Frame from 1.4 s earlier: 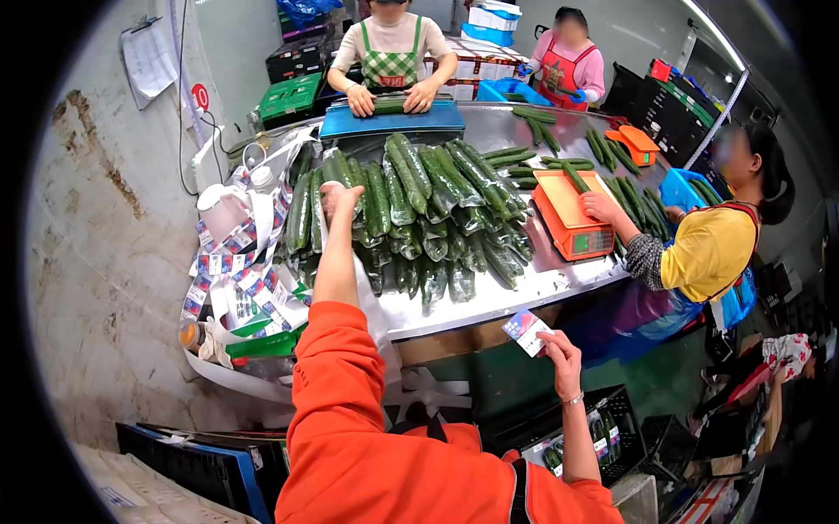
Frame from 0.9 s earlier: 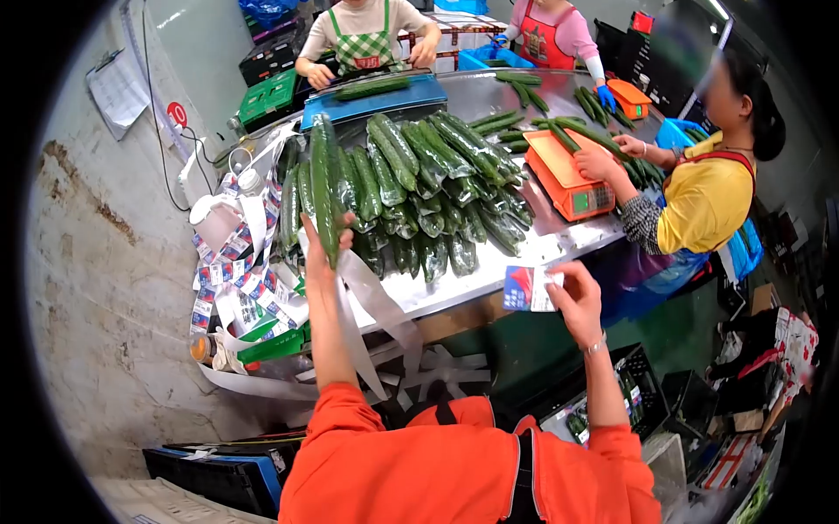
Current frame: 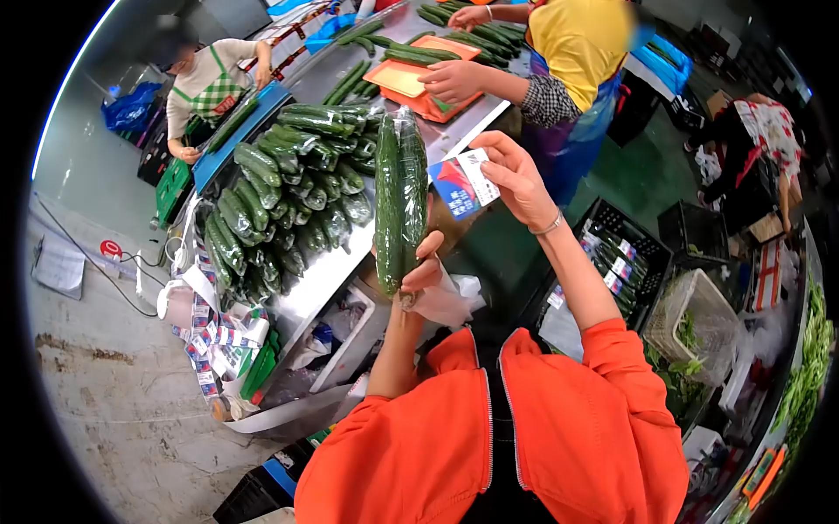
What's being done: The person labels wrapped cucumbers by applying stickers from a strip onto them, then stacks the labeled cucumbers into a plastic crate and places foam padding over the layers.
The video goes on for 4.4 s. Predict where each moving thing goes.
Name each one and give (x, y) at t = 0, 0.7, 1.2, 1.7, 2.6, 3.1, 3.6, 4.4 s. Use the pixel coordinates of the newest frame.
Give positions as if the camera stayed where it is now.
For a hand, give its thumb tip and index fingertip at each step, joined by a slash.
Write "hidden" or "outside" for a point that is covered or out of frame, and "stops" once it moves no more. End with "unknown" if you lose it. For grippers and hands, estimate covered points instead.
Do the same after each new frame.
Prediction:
plastic-wrapped cucumber pack: (400, 202) (482, 242) (478, 244) (481, 248) (614, 288) (595, 328) stops
blue, red and white sticker: (464, 183) (489, 228) (489, 228) (482, 229) (600, 291) (579, 330) stops
long white sticker backing strip: (443, 301) (479, 336) (478, 343) (479, 348) (512, 320) (496, 346) (504, 349) (485, 289)
left hand: (374, 231)/(430, 204) (440, 244)/(483, 282) (442, 251)/(507, 250) (444, 254)/(507, 250) (516, 299)/(515, 292) (493, 327)/(497, 330) (502, 331)/(499, 331) (492, 302)/(497, 296)
right hand: (482, 167)/(469, 145) (496, 212)/(475, 189) (495, 211)/(477, 188) (491, 220)/(484, 183) (588, 287)/(609, 278) (575, 334)/(573, 318) (581, 335)/(579, 317) (505, 287)/(502, 278)

